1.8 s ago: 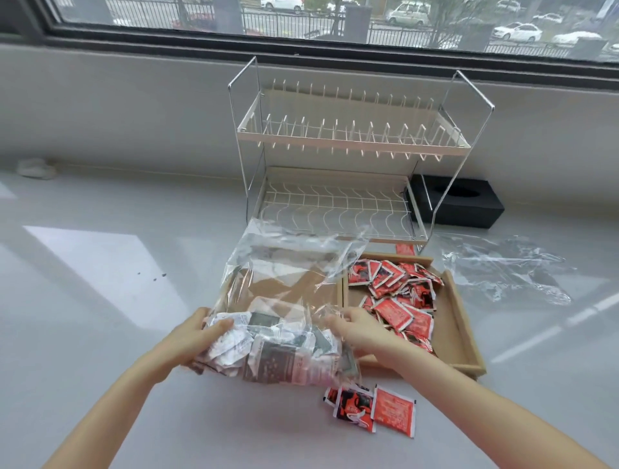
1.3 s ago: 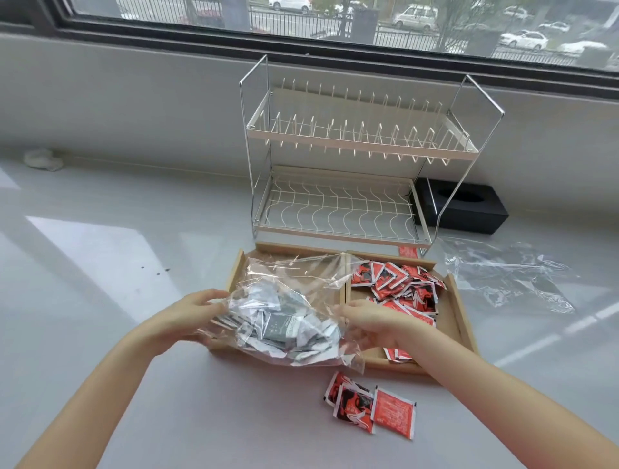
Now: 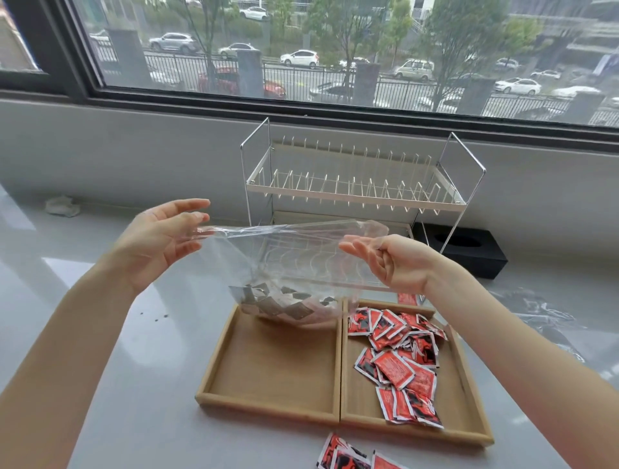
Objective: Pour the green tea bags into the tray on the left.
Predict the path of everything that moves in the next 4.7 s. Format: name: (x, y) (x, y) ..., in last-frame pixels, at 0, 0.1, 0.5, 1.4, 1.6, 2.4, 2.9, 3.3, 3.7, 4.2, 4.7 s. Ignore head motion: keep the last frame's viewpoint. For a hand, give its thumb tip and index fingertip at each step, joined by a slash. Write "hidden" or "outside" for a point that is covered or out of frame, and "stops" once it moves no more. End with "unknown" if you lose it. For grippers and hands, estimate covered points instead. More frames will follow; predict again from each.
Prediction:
clear plastic bag: (290, 271) (287, 271) (290, 241) (347, 241) (356, 263) (372, 337) (376, 337) (390, 293) (444, 311) (553, 319) (556, 312)
pile of green tea bags: (285, 302) (281, 311) (276, 351) stops
left hand: (201, 212)/(211, 201) (198, 211)/(207, 198) (185, 172)/(205, 174) (234, 166)/(268, 187) (275, 254)/(272, 238) (310, 318)/(309, 317) (313, 290)/(320, 298) (316, 274)/(310, 251) (347, 268)/(354, 266) (450, 271)/(463, 266) (475, 268)/(476, 265)
right hand: (360, 249)/(341, 241) (356, 251)/(339, 243) (354, 234)/(340, 222) (425, 222)/(400, 202) (436, 252)/(415, 225) (439, 325)/(437, 314) (437, 313)/(436, 294) (466, 287)/(460, 269) (527, 272)/(517, 268) outside (616, 264)/(605, 262)

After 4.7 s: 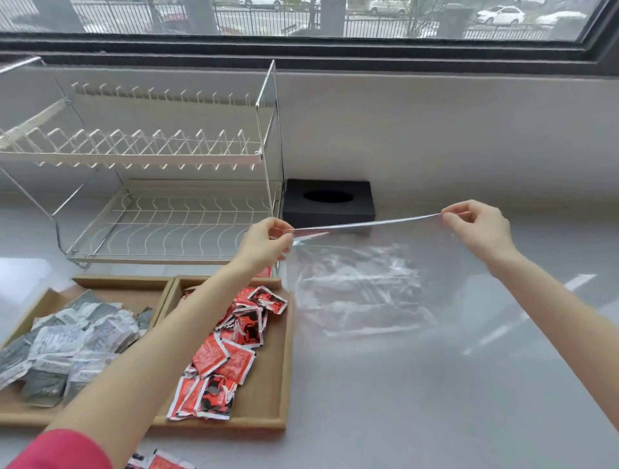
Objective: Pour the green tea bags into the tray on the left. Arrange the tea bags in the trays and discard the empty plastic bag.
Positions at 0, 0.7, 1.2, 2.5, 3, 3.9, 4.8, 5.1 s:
red tea bag: (169, 462) (169, 462) (169, 462) (169, 462) outside outside (238, 346) (241, 351)
small bunch of red and black tea bags: (135, 462) (135, 462) (135, 462) (135, 462) (138, 468) (122, 453) (193, 344) (200, 347)
left hand: (290, 233)/(293, 228) (304, 232)/(301, 224) (310, 242)/(310, 233) (112, 387)/(132, 365) outside/(123, 433) (108, 463)/(95, 454) (179, 336)/(186, 320) (184, 335)/(192, 313)
right hand: (447, 213)/(440, 211) (420, 230)/(415, 231) (396, 240)/(401, 223) (159, 390)/(170, 357) outside/(154, 442) (147, 452)/(142, 457) (238, 338)/(241, 324) (241, 336)/(246, 319)

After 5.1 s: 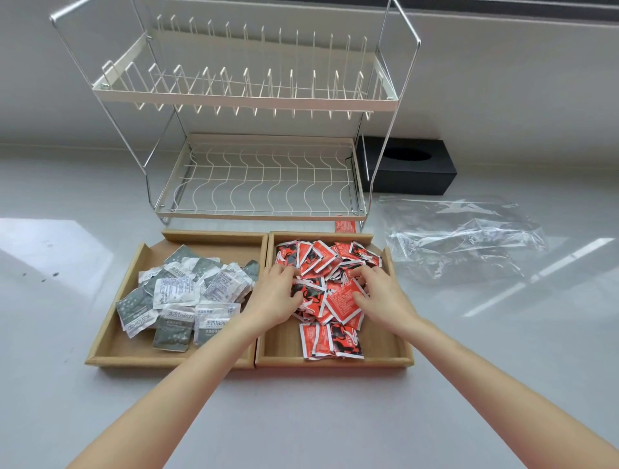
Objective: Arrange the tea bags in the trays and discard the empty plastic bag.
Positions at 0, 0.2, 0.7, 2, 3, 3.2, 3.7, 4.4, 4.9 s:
red tea bag: (345, 226) (345, 226) (345, 226) (325, 230) (334, 273) hidden hidden hidden hidden
left hand: (299, 286)/(296, 266) (299, 264)/(295, 243) (303, 235)/(303, 218) (305, 240)/(305, 220) (317, 296)/(308, 270) (331, 341)/(321, 280) (309, 326)/(315, 271) (318, 312)/(313, 264) (351, 272)/(348, 241)
right hand: (354, 287)/(351, 271) (358, 266)/(354, 249) (351, 230)/(346, 223) (340, 245)/(332, 236) (326, 285)/(323, 271) (328, 329)/(319, 284) (342, 324)/(333, 272) (338, 314)/(337, 267) (393, 276)/(400, 238)

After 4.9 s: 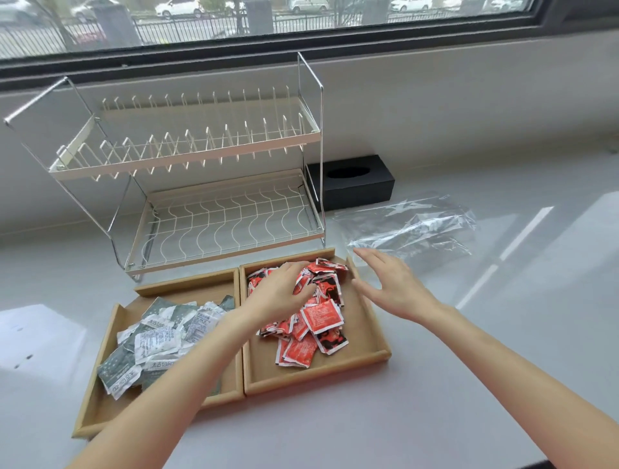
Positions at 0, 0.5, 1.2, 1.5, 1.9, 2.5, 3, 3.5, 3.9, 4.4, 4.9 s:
clear plastic bag: (408, 230) (408, 230) (387, 225) (387, 226) (395, 238) (418, 237) (408, 296) (367, 412) outside outside outside
crinkled clear plastic bag: (413, 239) (413, 239) (404, 234) (405, 239) (409, 253) (423, 248) (412, 307) (368, 422) outside outside outside
left hand: (316, 282)/(309, 257) (369, 237)/(361, 237) (399, 226)/(388, 248) (390, 235)/(390, 237) (384, 241)/(379, 244) (392, 235)/(395, 235) (380, 294)/(371, 292) (316, 409)/(317, 395) outside outside outside
right hand: (353, 277)/(352, 243) (421, 227)/(413, 205) (402, 214)/(392, 198) (400, 225)/(386, 196) (407, 228)/(400, 211) (433, 216)/(436, 219) (435, 271)/(440, 276) (405, 393)/(409, 401) (390, 467)/outside outside outside

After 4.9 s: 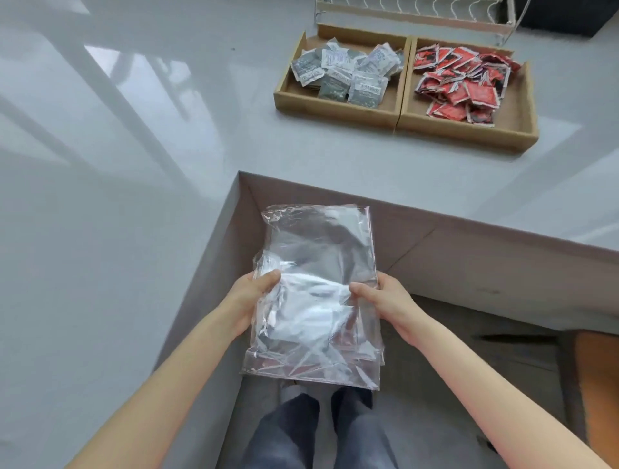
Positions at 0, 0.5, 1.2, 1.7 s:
clear plastic bag: (314, 295) (301, 313) (296, 309) (294, 298)
crinkled clear plastic bag: (314, 302) (300, 319) (297, 311) (294, 303)
left hand: (279, 275)/(282, 280) (268, 298)/(274, 299) (270, 297)/(277, 299) (272, 292)/(278, 296)
right hand: (347, 288)/(347, 286) (324, 302)/(330, 302) (314, 301)/(314, 302) (310, 290)/(317, 293)

